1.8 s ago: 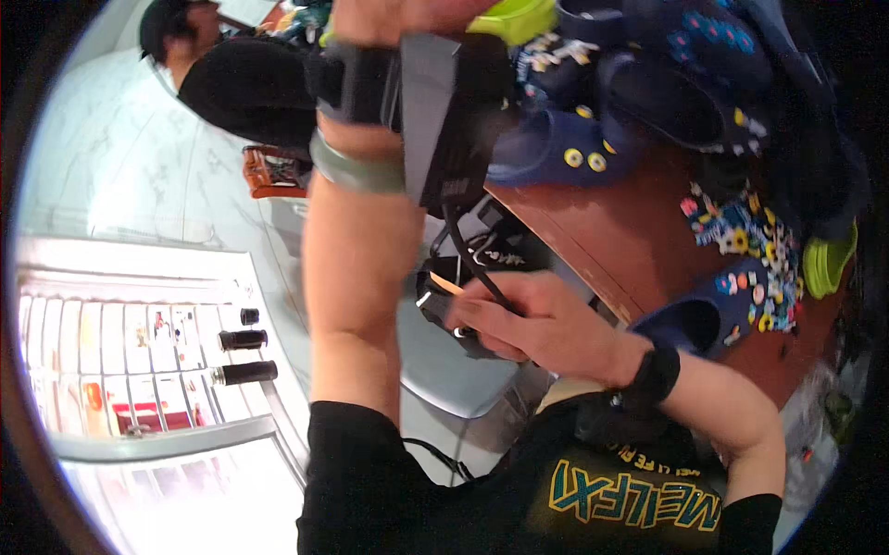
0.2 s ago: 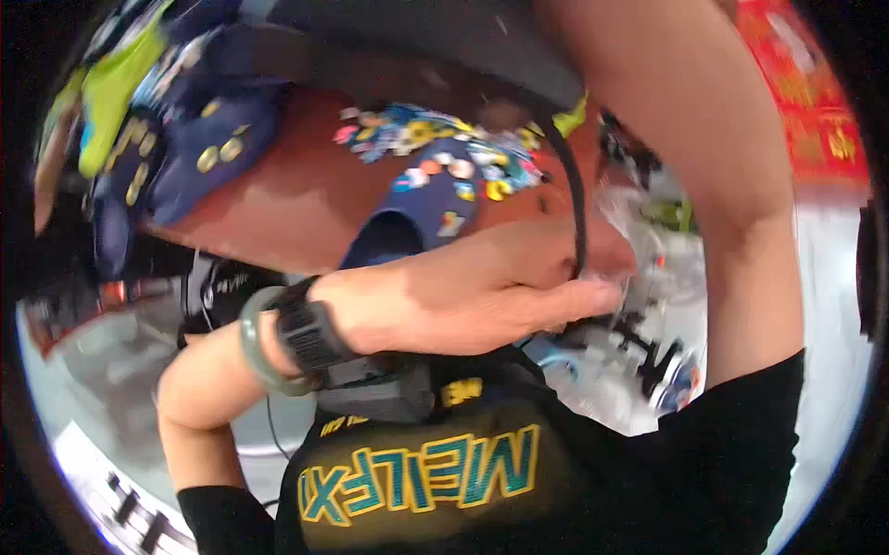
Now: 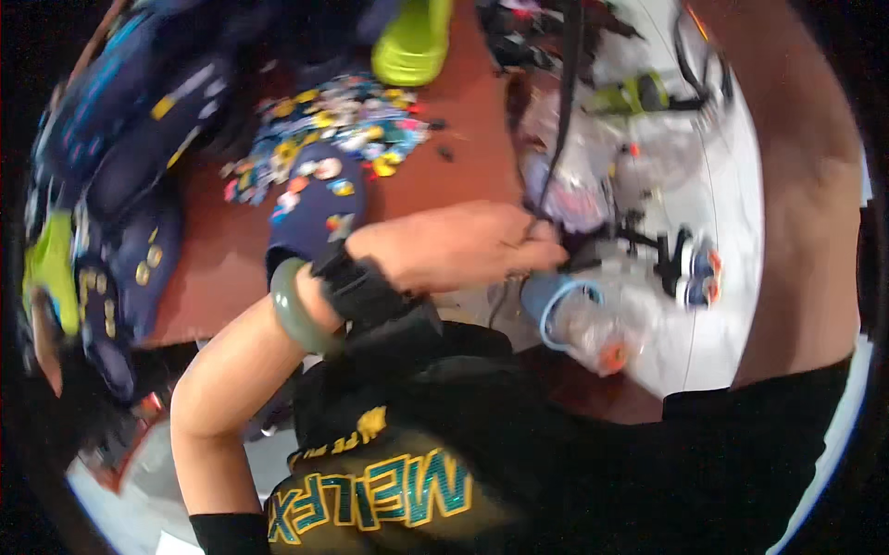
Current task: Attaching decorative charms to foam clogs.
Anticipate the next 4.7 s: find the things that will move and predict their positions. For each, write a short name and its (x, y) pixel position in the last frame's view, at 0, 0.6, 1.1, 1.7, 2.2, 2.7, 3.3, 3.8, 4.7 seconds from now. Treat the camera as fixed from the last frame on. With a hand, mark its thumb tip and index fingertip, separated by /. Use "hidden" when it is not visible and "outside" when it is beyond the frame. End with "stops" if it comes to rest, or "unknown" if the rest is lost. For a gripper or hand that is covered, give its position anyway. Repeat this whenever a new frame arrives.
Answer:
left hand: (547, 261)/(533, 273) (652, 195)/(646, 197) (580, 195)/(567, 182) (223, 481)/(223, 416) (409, 546)/(419, 518) (292, 492)/(286, 496) (197, 468)/(195, 463) (118, 410)/(108, 399) (137, 379)/(121, 358)

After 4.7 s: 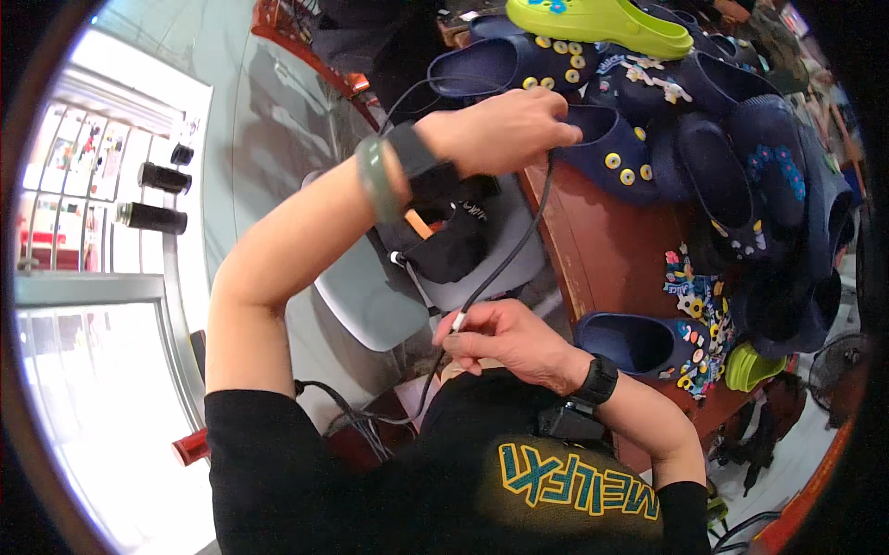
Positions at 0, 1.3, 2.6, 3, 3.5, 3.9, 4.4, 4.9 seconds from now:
navy clog with round colorful charms: (642, 345) (642, 345) (627, 316) (620, 318) (628, 320) (635, 317) (617, 319) (617, 317)
left hand: (533, 158)/(560, 143) (428, 405)/(417, 395) (639, 345)/(634, 347) (631, 344)/(614, 340) (637, 353)/(623, 348) (649, 350)/(632, 344) (637, 354)/(610, 348) (664, 322)/(650, 332)
right hand: (448, 342)/(436, 344) (484, 342)/(479, 334) (670, 338)/(682, 340) (671, 327)/(687, 320) (657, 314)/(668, 318) (666, 310)/(675, 312) (649, 311)/(654, 310) (654, 305)/(660, 308)

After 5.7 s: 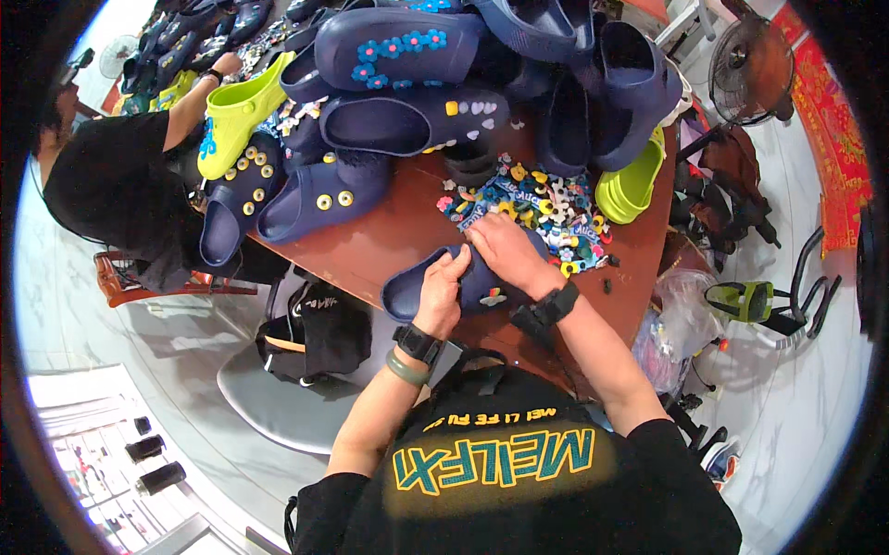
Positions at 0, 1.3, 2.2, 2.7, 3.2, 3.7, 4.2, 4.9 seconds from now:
yellow ring charm: hidden hidden hidden hidden hidden hidden (516, 223) (482, 247)
left hand: (464, 247)/(472, 249) (475, 260)/(473, 255) (474, 263)/(477, 256) (475, 259)/(479, 253) (472, 259)/(475, 259) (473, 257)/(467, 262) (480, 258)/(477, 264) (488, 265)/(488, 266)
right hand: (470, 236)/(472, 234) (492, 240)/(489, 240) (492, 219)/(493, 224) (519, 237)/(520, 225) (505, 254)/(510, 250) (514, 239)/(517, 236) (519, 228)/(522, 218) (498, 255)/(492, 250)

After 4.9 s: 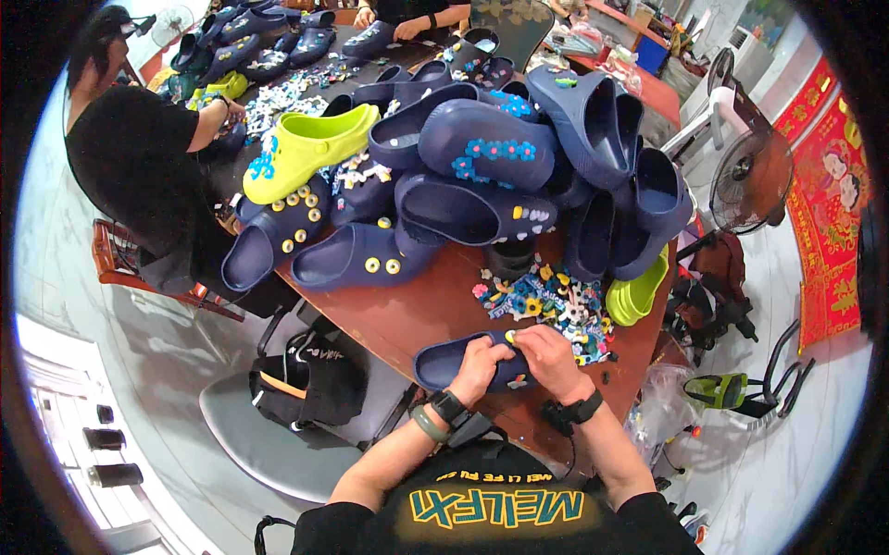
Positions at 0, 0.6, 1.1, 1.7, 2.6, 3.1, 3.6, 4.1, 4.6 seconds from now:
navy clog with round colorful charms: (475, 361) (480, 365) (491, 362) (486, 356) (478, 353) (557, 336) (598, 196) outside (378, 83)
yellow ring charm: (511, 336) (507, 336) (504, 336) (505, 329) (514, 322) (521, 317) (551, 192) outside hidden
left hand: (510, 352)/(509, 352) (504, 340)/(515, 343) (506, 332)/(498, 352) (486, 314)/(499, 328) (500, 340)/(515, 329) (515, 318)/(529, 308) (535, 319)/(565, 275) (407, 39)/(401, 31) (368, 92)/(363, 89)
right hand: (523, 345)/(521, 340) (523, 352)/(514, 342) (533, 344)/(530, 336) (517, 335)/(510, 325) (519, 344)/(518, 330) (539, 404)/(564, 344) (513, 335)/(560, 271) (589, 322)/(600, 284) (589, 349)/(598, 336)

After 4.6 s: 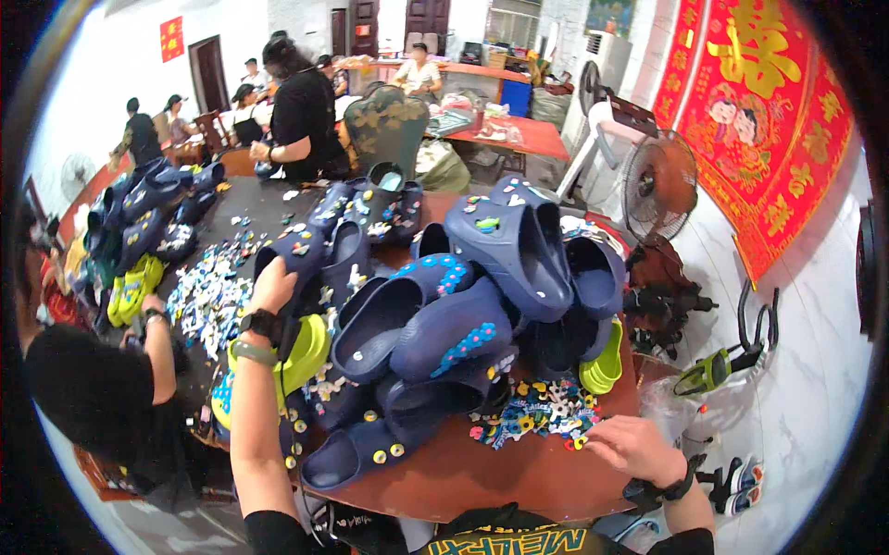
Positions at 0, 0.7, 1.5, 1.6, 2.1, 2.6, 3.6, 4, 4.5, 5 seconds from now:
navy clog with flat cartoon charms: (594, 275) (594, 274) (613, 418) (596, 456) (510, 481) stops
left hand: (287, 277)/(280, 274) (292, 300)/(280, 297) (560, 437)/(589, 391) (544, 458)/(576, 417) (484, 469)/(497, 446) (529, 477)/(518, 477) (510, 461)/(511, 457) (520, 463)/(519, 464) (524, 468)/(523, 460) (520, 468)/(514, 463)
right hand: (592, 448)/(594, 435) (596, 284)/(604, 287) (591, 488)/(587, 456) (601, 470)/(599, 443) (527, 464)/(524, 442) (500, 455)/(501, 450) (505, 453)/(520, 452) (514, 423)/(523, 421) (532, 450)/(526, 439) (536, 441)/(533, 439)

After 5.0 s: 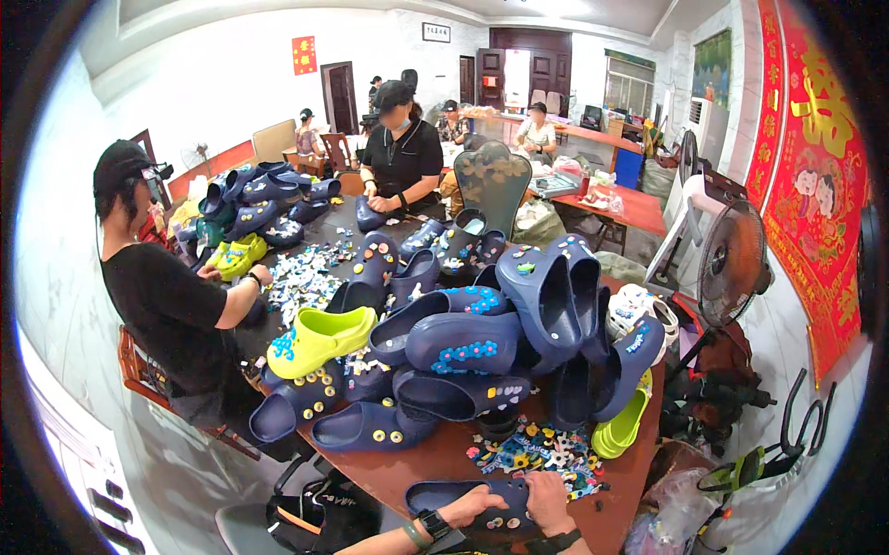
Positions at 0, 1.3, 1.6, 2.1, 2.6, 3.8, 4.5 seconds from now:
right hand: (528, 484)/(527, 480) (525, 503)/(539, 508) (524, 498)/(538, 506) (530, 505)/(547, 488) (543, 499)/(549, 483) (538, 506)/(548, 484) (531, 503)/(539, 485)

